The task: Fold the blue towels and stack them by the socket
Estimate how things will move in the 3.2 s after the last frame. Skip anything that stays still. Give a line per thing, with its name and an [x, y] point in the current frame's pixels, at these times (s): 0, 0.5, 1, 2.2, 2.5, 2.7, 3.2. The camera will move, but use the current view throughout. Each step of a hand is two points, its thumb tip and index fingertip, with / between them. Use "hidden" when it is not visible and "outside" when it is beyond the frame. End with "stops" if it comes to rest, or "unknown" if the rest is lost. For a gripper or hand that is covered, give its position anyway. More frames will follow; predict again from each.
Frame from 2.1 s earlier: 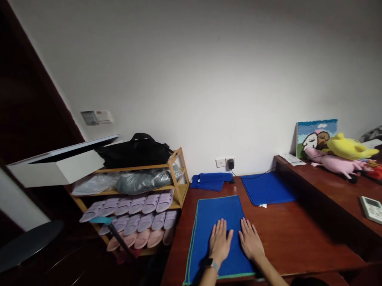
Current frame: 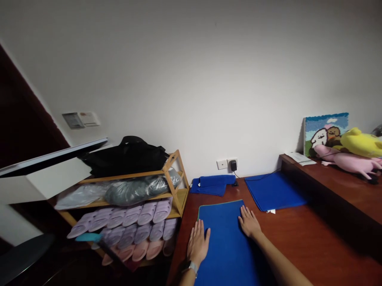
left hand: [209, 229]/[202, 220] [238, 220]/[235, 209] [208, 215]/[204, 208] [218, 211]/[216, 204] [206, 211]/[205, 203] [222, 215]/[221, 205] [208, 228]/[203, 218]

